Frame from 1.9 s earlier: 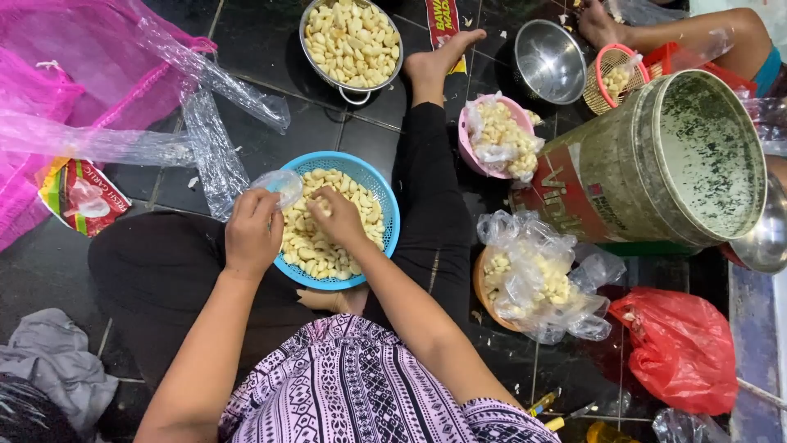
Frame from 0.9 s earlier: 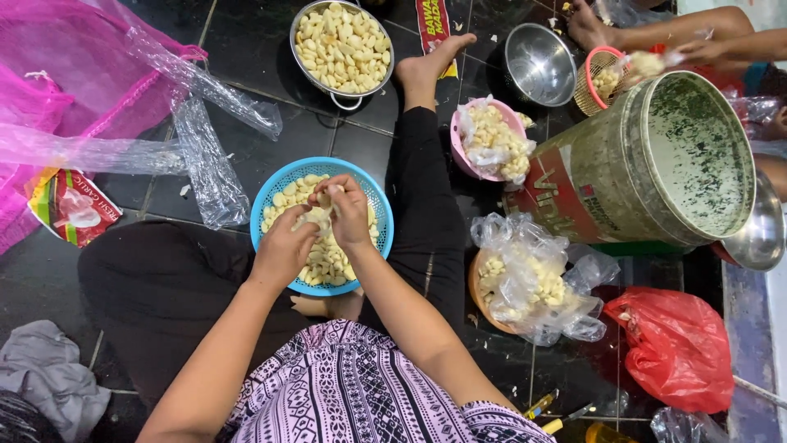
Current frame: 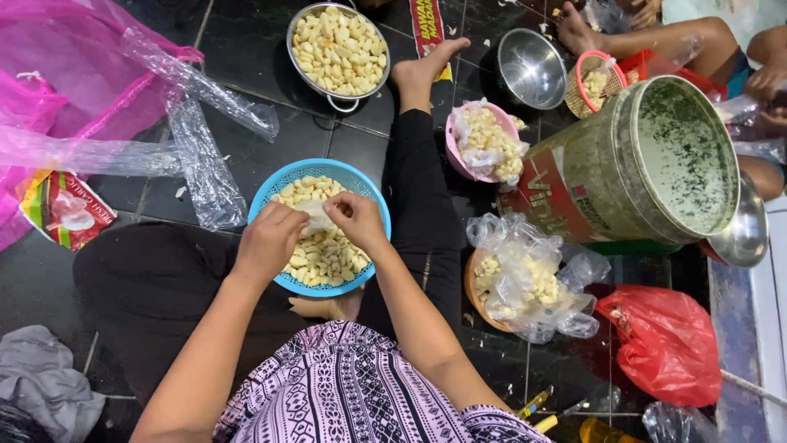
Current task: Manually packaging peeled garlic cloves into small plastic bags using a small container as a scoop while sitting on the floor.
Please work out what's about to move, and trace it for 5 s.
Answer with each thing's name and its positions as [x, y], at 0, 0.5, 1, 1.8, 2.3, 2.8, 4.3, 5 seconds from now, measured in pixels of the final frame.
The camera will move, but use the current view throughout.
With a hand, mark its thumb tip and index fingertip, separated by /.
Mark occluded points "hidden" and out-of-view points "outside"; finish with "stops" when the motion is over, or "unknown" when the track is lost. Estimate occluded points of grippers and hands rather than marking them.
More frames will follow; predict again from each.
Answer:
small clear plastic bag: [315, 217] [363, 253] [662, 317] hidden hidden hidden hidden hidden
small clear plastic bag: [204, 165] [204, 165] [189, 140] [315, 232] [340, 159] [322, 194] [322, 235] [318, 226]
left hand: [305, 221]/[308, 218] [346, 238]/[344, 218] [215, 211]/[207, 175] [301, 253]/[302, 252] [279, 224]/[255, 202] [315, 238]/[313, 233] [316, 240]/[318, 241] [315, 242]/[323, 242]
right hand: [328, 211]/[327, 207] [392, 257]/[388, 259] [716, 330]/[720, 332] [373, 270]/[339, 247] [369, 198]/[377, 192] [324, 231]/[329, 230] [339, 227]/[331, 220] [321, 236]/[319, 231]

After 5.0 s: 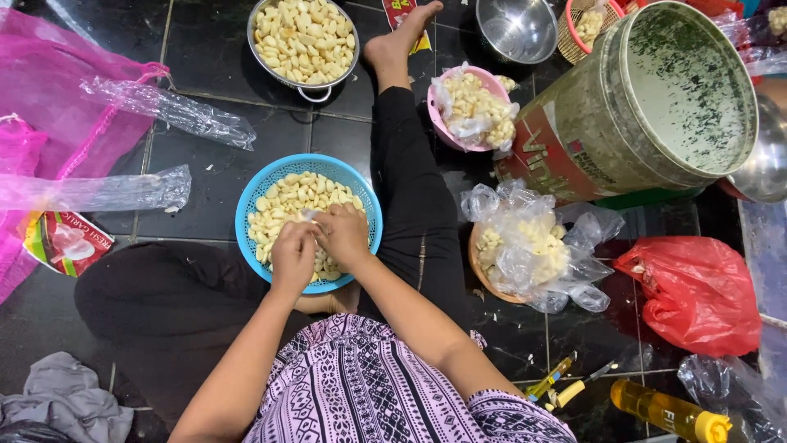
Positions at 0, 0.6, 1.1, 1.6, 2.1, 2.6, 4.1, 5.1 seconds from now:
small clear plastic bag: [310, 218] [246, 190] [255, 192] [251, 195] [254, 195] [299, 214] [286, 206] [279, 207]
left hand: [309, 234]/[317, 233] [255, 214]/[254, 210] [264, 214]/[261, 211] [252, 215]/[255, 209] [254, 215]/[256, 212] [296, 234]/[300, 231] [286, 224]/[289, 220] [282, 223]/[282, 221]
right hand: [316, 228]/[313, 223] [295, 205]/[293, 192] [283, 256]/[295, 235] [286, 256]/[298, 238] [296, 235]/[308, 229] [345, 175]/[337, 182] [336, 172]/[344, 158] [300, 209]/[298, 182]

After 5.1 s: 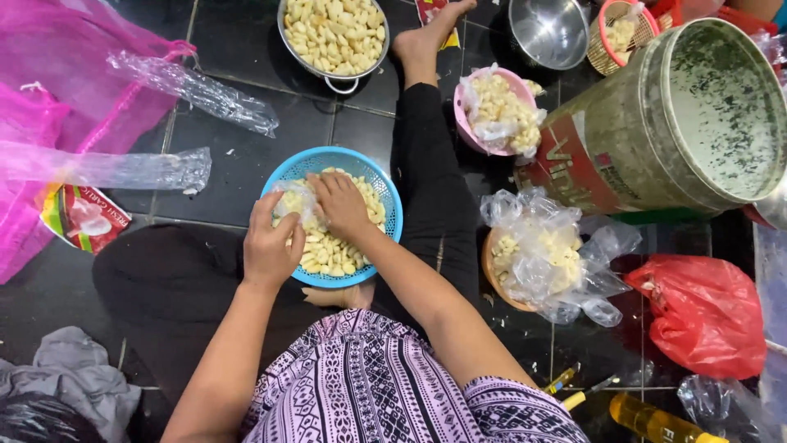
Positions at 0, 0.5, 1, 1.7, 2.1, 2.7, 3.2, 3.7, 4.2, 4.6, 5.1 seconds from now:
small clear plastic bag: [295, 202] [298, 205] [319, 213] [313, 216] [318, 212] [337, 215] [394, 253] [676, 284] [543, 259] hidden hidden
small clear plastic bag: [107, 169] [107, 169] [107, 169] [107, 169] [107, 169] [107, 169] [107, 169] [146, 174] [258, 151] [301, 205] [308, 165]
left hand: [297, 218]/[297, 217] [304, 228]/[303, 224] [322, 234]/[323, 227] [315, 236]/[316, 234] [316, 232]/[315, 231] [332, 223]/[333, 218] [374, 277]/[372, 241] [191, 198]/[148, 165] [262, 166]/[261, 160] [244, 210]/[253, 195] [320, 221]/[313, 216]
right hand: [312, 204]/[312, 177] [319, 210]/[326, 196] [368, 160]/[353, 170] [329, 182]/[313, 189] [323, 202]/[322, 194] [350, 196]/[344, 189] [436, 223]/[429, 235] [768, 294]/[752, 299] [554, 224]/[583, 212] [388, 210]/[382, 212] [327, 230]/[325, 224]

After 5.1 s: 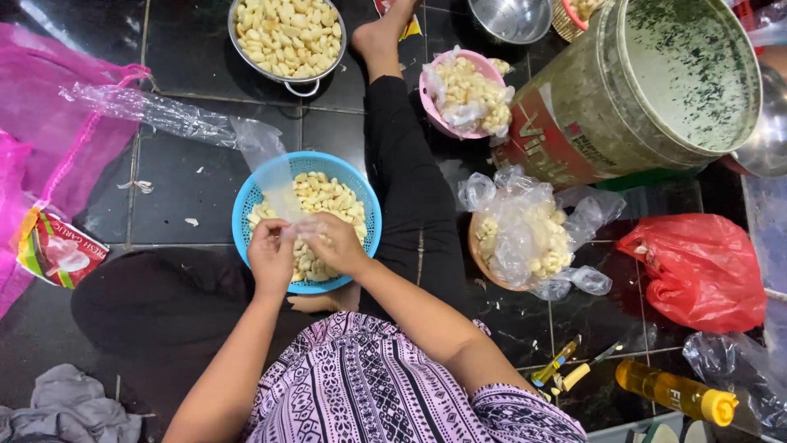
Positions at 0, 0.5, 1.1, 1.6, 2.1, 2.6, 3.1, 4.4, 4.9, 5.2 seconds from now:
small clear plastic bag: [271, 175] [275, 183] [309, 187] [293, 227] [303, 223] [286, 222] [301, 222] [230, 226] [216, 207] [220, 208]
left hand: [296, 229]/[288, 225] [277, 232]/[273, 233] [284, 232]/[285, 234] [314, 251]/[314, 248] [307, 239]/[304, 236] [284, 235]/[287, 224] [309, 249]/[313, 242] [241, 231]/[234, 226] [234, 224]/[226, 211] [236, 225]/[231, 222]
right hand: [302, 236]/[300, 231] [294, 244]/[300, 247] [303, 239]/[307, 219] [317, 217]/[317, 207] [323, 226]/[317, 205] [302, 226]/[294, 224] [315, 214]/[310, 214] [340, 194]/[357, 170] [335, 204]/[358, 190] [272, 209]/[272, 184]

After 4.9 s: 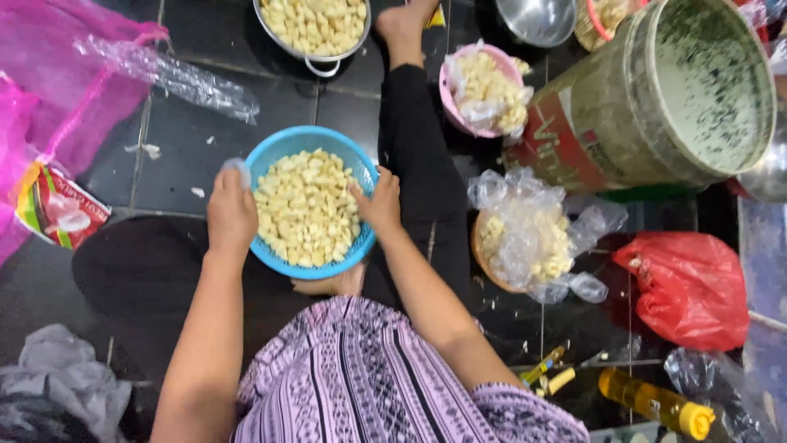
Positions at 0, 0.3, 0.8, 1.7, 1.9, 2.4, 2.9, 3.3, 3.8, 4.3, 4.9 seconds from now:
small clear plastic bag: [236, 172] [239, 174] [227, 168] [309, 200] [309, 201] [316, 200] [313, 199] [313, 203] [311, 197] [312, 198] [279, 175]
handful of peeled garlic cloves: hidden hidden hidden [341, 175] [329, 181] [324, 195] [322, 200] [321, 203] hidden hidden hidden
left hand: [250, 192]/[242, 178] [250, 193]/[246, 189] [253, 186]/[246, 184] [314, 225]/[316, 213] [317, 224]/[317, 218] [318, 224]/[316, 223] [319, 229]/[319, 225] [321, 232]/[322, 228] [316, 223]/[315, 224] [307, 222]/[311, 220] [283, 193]/[287, 191]
right hand: [350, 182]/[373, 170] [288, 180]/[291, 155] [274, 213]/[285, 197] [354, 148]/[336, 149] [337, 159]/[323, 154] [334, 166]/[325, 174] [343, 163]/[334, 173] [339, 160]/[325, 169] [323, 194]/[325, 194] [340, 164]/[336, 159] [308, 190]/[306, 175]

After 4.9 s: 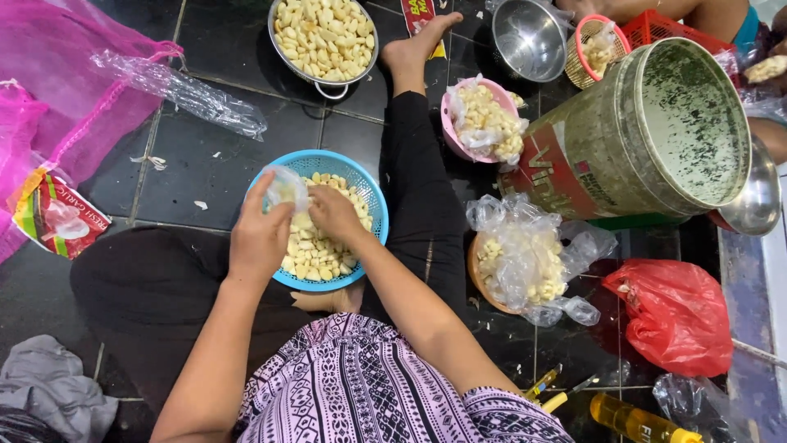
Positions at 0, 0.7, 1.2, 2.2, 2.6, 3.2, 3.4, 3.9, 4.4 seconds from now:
small clear plastic bag: [284, 192] [265, 191] [304, 205] [314, 215] [304, 197] [279, 188] [291, 197] [329, 215] [509, 303]
left hand: [287, 209]/[291, 207] [271, 206]/[273, 207] [307, 223]/[309, 220] [313, 236]/[316, 233] [301, 200]/[298, 203] [275, 196]/[274, 201] [287, 219]/[286, 217] [318, 224]/[328, 219] [249, 162]/[242, 128]
right hand: [308, 207]/[306, 192] [299, 230]/[313, 224] [365, 166]/[350, 165] [339, 181]/[322, 187] [330, 169]/[319, 161] [302, 234]/[303, 225] [319, 211]/[318, 208] [319, 231]/[313, 190] [521, 316]/[512, 293]

